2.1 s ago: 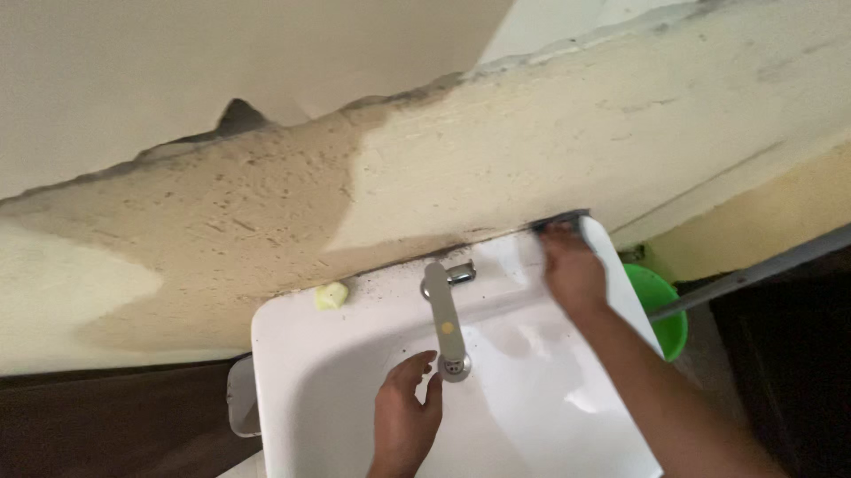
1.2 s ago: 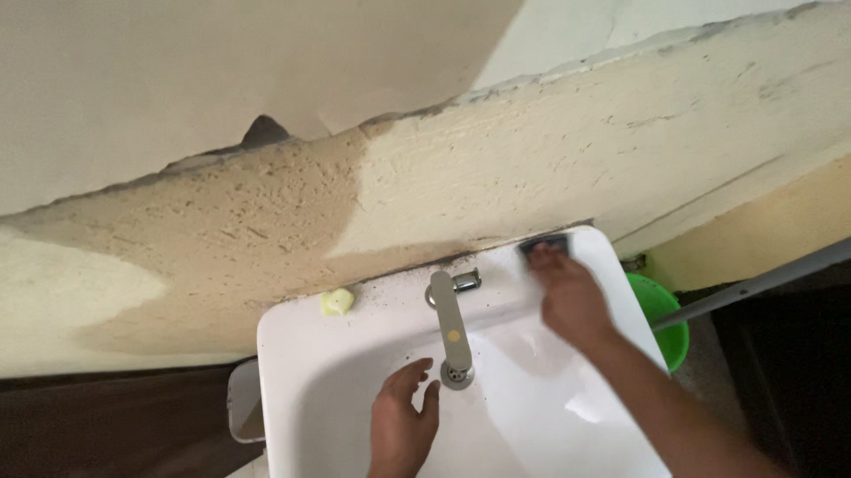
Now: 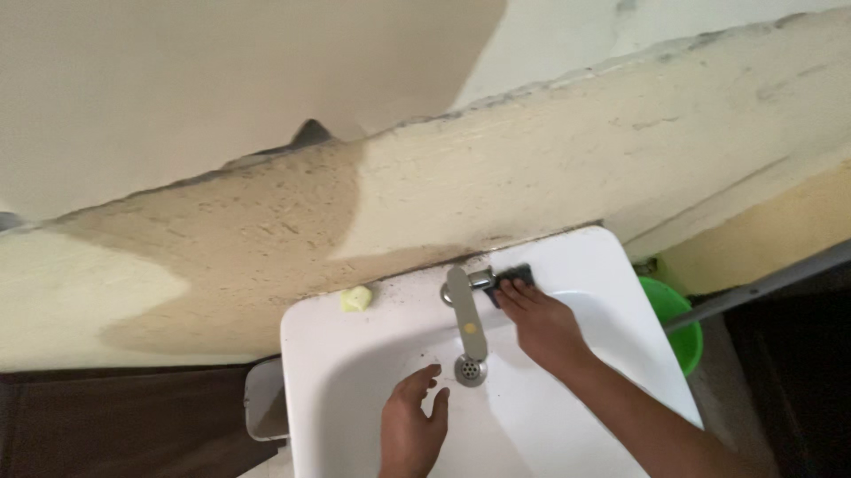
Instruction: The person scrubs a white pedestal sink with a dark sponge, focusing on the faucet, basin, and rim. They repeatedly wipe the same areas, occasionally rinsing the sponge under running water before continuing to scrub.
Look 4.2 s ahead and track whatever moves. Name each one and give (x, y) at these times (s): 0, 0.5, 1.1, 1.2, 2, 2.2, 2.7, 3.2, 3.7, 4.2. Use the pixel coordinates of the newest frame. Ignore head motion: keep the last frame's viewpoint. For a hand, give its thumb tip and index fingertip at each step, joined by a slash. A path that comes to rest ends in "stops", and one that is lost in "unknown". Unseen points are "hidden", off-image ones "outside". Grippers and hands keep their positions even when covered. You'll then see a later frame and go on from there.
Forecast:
dark scouring sponge: (511, 281) (515, 319) (513, 275) (504, 279) (404, 298) (402, 287) (372, 301) (395, 279) (405, 280) (432, 312)
small yellow soap: (355, 299) (355, 299) (355, 299) (355, 299) (355, 299) hidden hidden hidden (305, 304) (312, 309)
left hand: (444, 394)/(437, 371) (410, 398)/(404, 374) (378, 412)/(374, 389) (375, 409)/(371, 386) (348, 357)/(343, 340) (362, 315)/(363, 290) (337, 317)/(340, 297) (320, 322)/(329, 302) (319, 351)/(329, 326) (344, 382)/(348, 360)
right hand: (529, 313)/(507, 293) (512, 338)/(505, 326) (490, 324)/(500, 290) (499, 318)/(494, 292) (397, 329)/(396, 304) (399, 318)/(394, 294) (378, 331)/(369, 306) (382, 316)/(381, 291) (399, 315)/(405, 288) (422, 342)/(414, 313)

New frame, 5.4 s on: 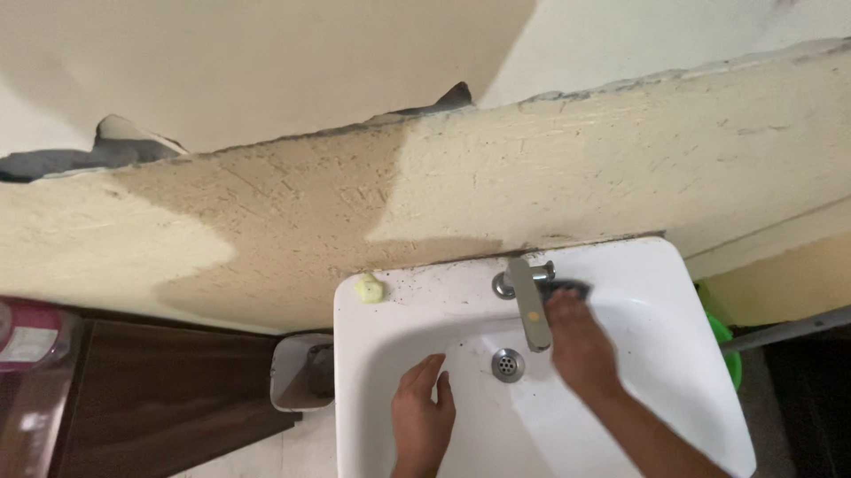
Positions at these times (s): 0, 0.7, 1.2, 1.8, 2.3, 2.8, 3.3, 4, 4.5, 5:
dark scouring sponge: (565, 289) (542, 271) (549, 280) (545, 279) (548, 262) (546, 260) (541, 252) (539, 266) (552, 288) (552, 287)
left hand: (443, 375)/(442, 358) (510, 296)/(509, 261) (504, 296)/(511, 264) (502, 290)/(507, 259) stops
right hand: (561, 326)/(560, 297) (554, 250)/(538, 262) (559, 271)/(542, 275) (555, 278)/(542, 285) (546, 270)/(552, 245) (543, 263)/(544, 263) (539, 261)/(543, 270) (545, 273)/(545, 261) (565, 280)/(545, 277) (565, 277)/(549, 270)

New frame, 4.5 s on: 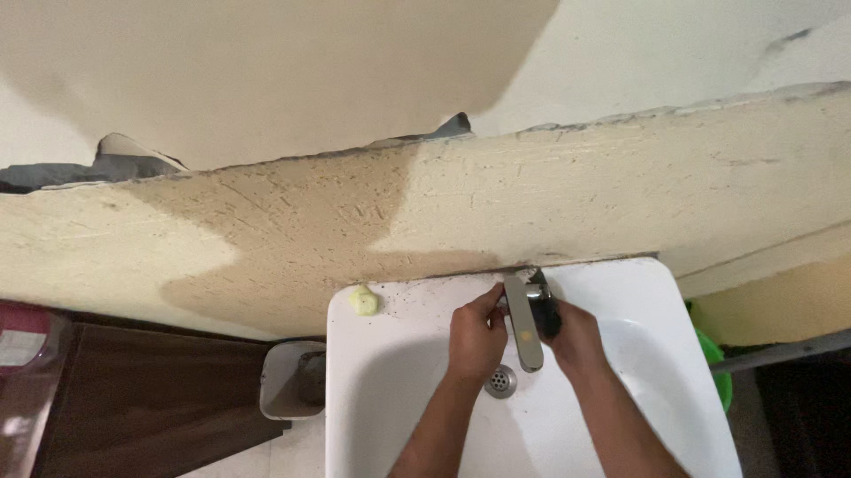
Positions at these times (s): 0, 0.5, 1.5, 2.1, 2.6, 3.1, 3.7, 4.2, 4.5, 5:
dark scouring sponge: (544, 308) (544, 308) (530, 287) (531, 284) (544, 311) (528, 284) (515, 285) (513, 296) (519, 302) (515, 306)
left hand: (498, 311)/(503, 283) (497, 310)/(502, 281) (501, 310)/(504, 284) (498, 310)/(503, 282) (499, 314)/(502, 287) (498, 313)/(503, 287) (494, 296)/(491, 266) (497, 302)/(517, 274) (490, 351)/(516, 322) (489, 352)/(514, 322)
right hand: (558, 301)/(538, 297) (557, 298)/(541, 290) (527, 293)/(521, 286) (522, 288)/(519, 278) (559, 296)/(552, 293) (531, 270)/(521, 275) (523, 277)/(511, 275) (531, 301)/(520, 292) (526, 367)/(521, 325) (520, 371)/(517, 333)

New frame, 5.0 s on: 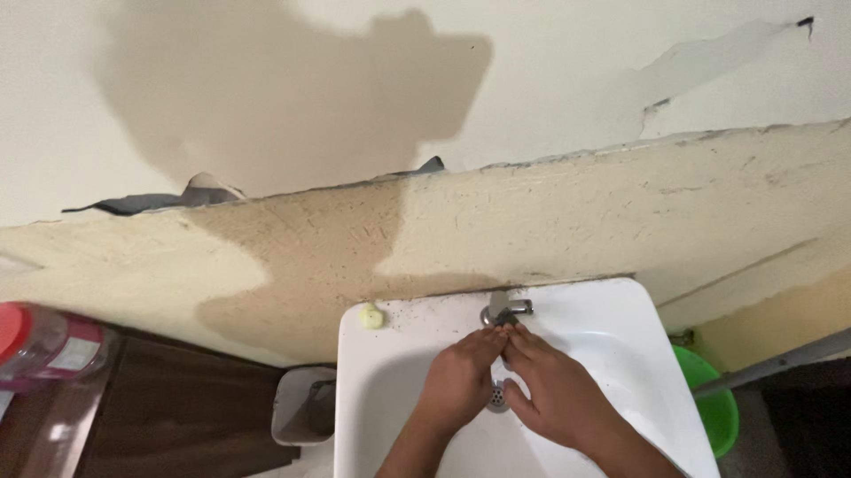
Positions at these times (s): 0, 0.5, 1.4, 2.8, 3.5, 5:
dark scouring sponge: (504, 320) (506, 321) (504, 332) (529, 354) (529, 360) (493, 303)
left hand: (481, 362)/(503, 335) (483, 356)/(504, 333) (477, 369)/(492, 335) (506, 330)/(513, 329) (501, 345)/(510, 342) (497, 314)/(498, 308)
right hand: (508, 379)/(507, 345) (513, 377)/(507, 339) (515, 343)/(523, 330) (561, 408)/(561, 397) (604, 410)/(615, 400) (588, 436)/(589, 435)

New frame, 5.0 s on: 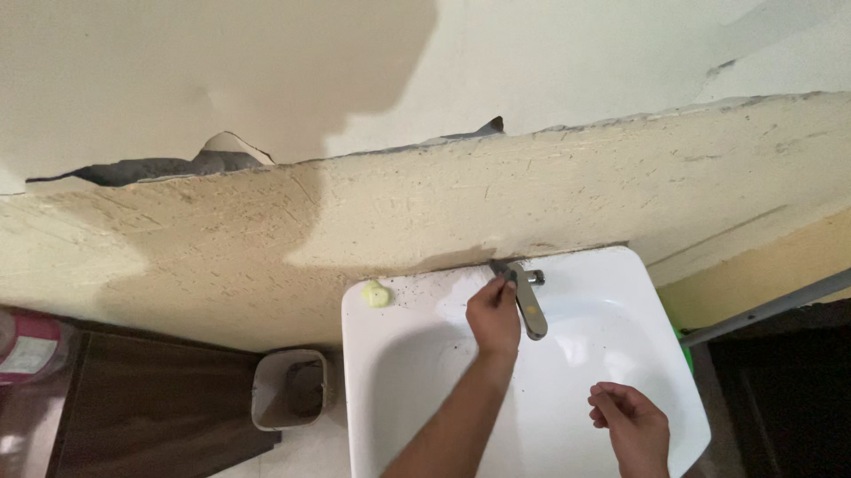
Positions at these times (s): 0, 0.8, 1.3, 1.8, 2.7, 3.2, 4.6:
dark scouring sponge: (504, 274) (502, 283) (523, 264) (521, 268) (508, 260) (505, 262) (513, 265)
left hand: (509, 284)/(508, 278) (497, 283)/(497, 283) (505, 263)/(514, 262) (502, 264)/(508, 276) (498, 273)/(500, 269) (493, 269)/(499, 264) (505, 270)/(506, 269)
right hand: (597, 392)/(596, 391) (581, 398)/(581, 392) (578, 395)/(579, 392) (584, 392)/(583, 389) (550, 322)/(547, 316) (522, 330)/(521, 330) (567, 252)/(556, 270)

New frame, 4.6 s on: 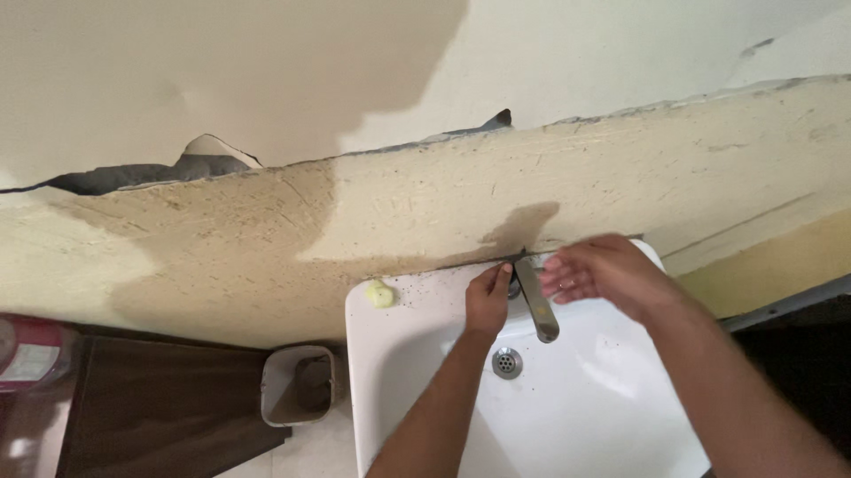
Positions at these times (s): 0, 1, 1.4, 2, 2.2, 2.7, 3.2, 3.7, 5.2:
dark scouring sponge: (516, 262) (497, 270) (484, 277) (479, 284) (467, 301) (426, 281) (436, 296) (457, 307) (476, 305)
left hand: (507, 268)/(509, 266) (495, 279)/(498, 267) (479, 282)/(481, 271) (473, 282)/(476, 270) (459, 301)/(462, 292) (428, 289)/(437, 279) (429, 289)/(433, 280) (449, 297)/(452, 289) (469, 297)/(471, 291)
right hand: (571, 249)/(560, 268) (556, 302)/(549, 306) (536, 303)/(532, 313) (531, 308)/(533, 320) (499, 331)/(506, 343) (428, 275)/(418, 286) (550, 246)/(552, 241) (543, 288)/(541, 268) (506, 298)/(507, 310)

